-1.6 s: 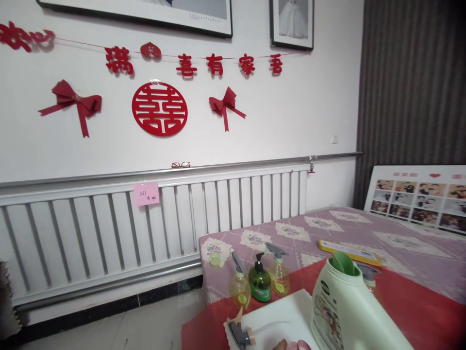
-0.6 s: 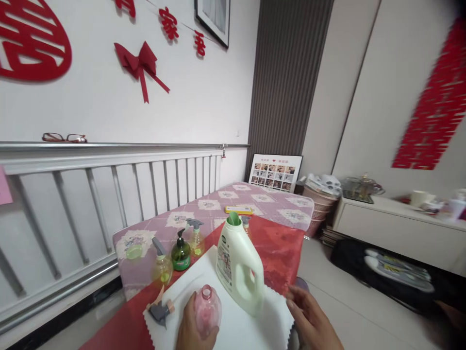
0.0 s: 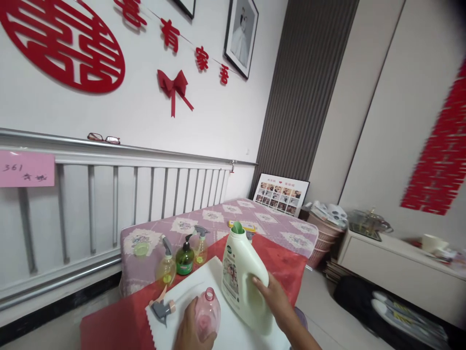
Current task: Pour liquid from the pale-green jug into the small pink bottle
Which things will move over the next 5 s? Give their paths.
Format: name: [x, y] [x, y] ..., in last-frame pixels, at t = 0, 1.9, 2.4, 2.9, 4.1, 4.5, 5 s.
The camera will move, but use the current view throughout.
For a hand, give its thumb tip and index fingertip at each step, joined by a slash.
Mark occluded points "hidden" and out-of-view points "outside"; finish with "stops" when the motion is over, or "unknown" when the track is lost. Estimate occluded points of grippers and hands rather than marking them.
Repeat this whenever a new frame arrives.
pale-green detergent jug: [246, 282] [242, 311] [243, 310] [238, 303] [251, 302] [266, 304] [271, 299]
right hand: [254, 274]/[252, 270] [261, 281]/[271, 282] [258, 282]/[269, 282] [258, 280]/[271, 279] [257, 278]/[269, 276] stops

